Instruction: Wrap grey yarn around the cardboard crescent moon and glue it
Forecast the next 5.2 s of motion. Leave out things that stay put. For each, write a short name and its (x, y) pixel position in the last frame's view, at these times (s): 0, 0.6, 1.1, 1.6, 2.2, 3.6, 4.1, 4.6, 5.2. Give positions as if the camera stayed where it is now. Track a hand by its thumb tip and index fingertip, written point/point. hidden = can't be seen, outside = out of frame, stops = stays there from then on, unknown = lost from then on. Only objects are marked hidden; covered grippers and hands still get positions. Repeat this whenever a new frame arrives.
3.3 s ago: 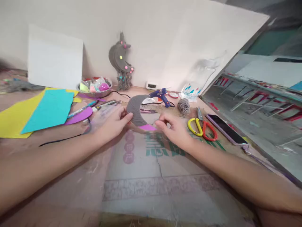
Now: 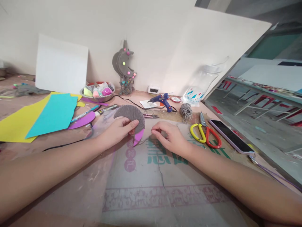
blue hot glue gun: (161, 100) (161, 100) (161, 100) (162, 99) (162, 96) (156, 142) stops
right hand: (154, 132)/(153, 134) (162, 122)/(161, 121) (173, 113)/(172, 106) (163, 105)/(164, 100) (159, 102)/(159, 102) (154, 146)/(163, 143) (154, 146)/(163, 144) (153, 146)/(163, 143) (154, 143)/(165, 143)

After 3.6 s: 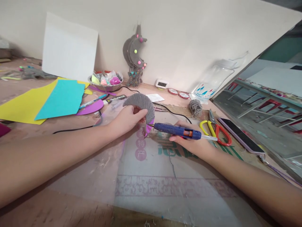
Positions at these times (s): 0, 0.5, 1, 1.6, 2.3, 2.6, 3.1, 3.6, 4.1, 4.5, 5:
blue hot glue gun: (177, 131) (176, 132) (176, 132) (177, 130) (178, 129) (179, 128) (180, 127) (180, 125) (179, 124) (187, 119) (188, 117)
right hand: (167, 137)/(175, 136) (166, 138)/(174, 137) (165, 138)/(174, 137) (167, 135)/(176, 136) (168, 134)/(177, 135) (169, 133)/(179, 134) (169, 130)/(180, 133) (169, 128)/(180, 132) (169, 128)/(178, 130) (178, 122)/(177, 130) (179, 121)/(176, 130)

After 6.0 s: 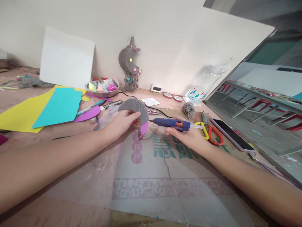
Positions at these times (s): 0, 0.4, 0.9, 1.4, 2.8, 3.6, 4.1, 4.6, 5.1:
blue hot glue gun: (172, 124) (184, 106) (163, 96) stops
left hand: (144, 112)/(141, 119) (143, 112)/(141, 119) (144, 112)/(141, 119) (144, 112)/(142, 119) (144, 114)/(141, 123) (144, 115)/(141, 124) (146, 118)/(142, 126) stops
right hand: (166, 127)/(169, 127) (177, 108)/(173, 114) (162, 99)/(163, 98) (163, 111)/(162, 106) (156, 121)/(157, 117) (152, 127)/(154, 128) stops

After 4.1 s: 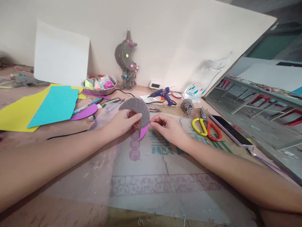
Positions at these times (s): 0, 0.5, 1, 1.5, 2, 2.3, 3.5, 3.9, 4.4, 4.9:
left hand: (143, 115)/(140, 123) (143, 115)/(141, 123) (145, 116)/(141, 125) (145, 116)/(141, 125) (146, 115)/(141, 126) (148, 122)/(139, 129) (146, 119)/(138, 127) stops
right hand: (151, 123)/(152, 125) (151, 123)/(151, 124) (152, 122)/(151, 123) (149, 127)/(149, 125) (150, 125)/(150, 126) (150, 124)/(150, 125) (161, 113)/(158, 119) (157, 118)/(151, 110) (155, 116)/(151, 111) (163, 112)/(158, 111)

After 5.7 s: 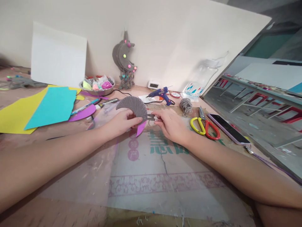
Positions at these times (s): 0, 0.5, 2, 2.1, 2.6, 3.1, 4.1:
right hand: (155, 121)/(151, 114) (155, 121)/(151, 117) (157, 117)/(152, 110) (157, 117)/(152, 111) (157, 118)/(152, 112) (160, 118)/(154, 115) (157, 117)/(153, 109)

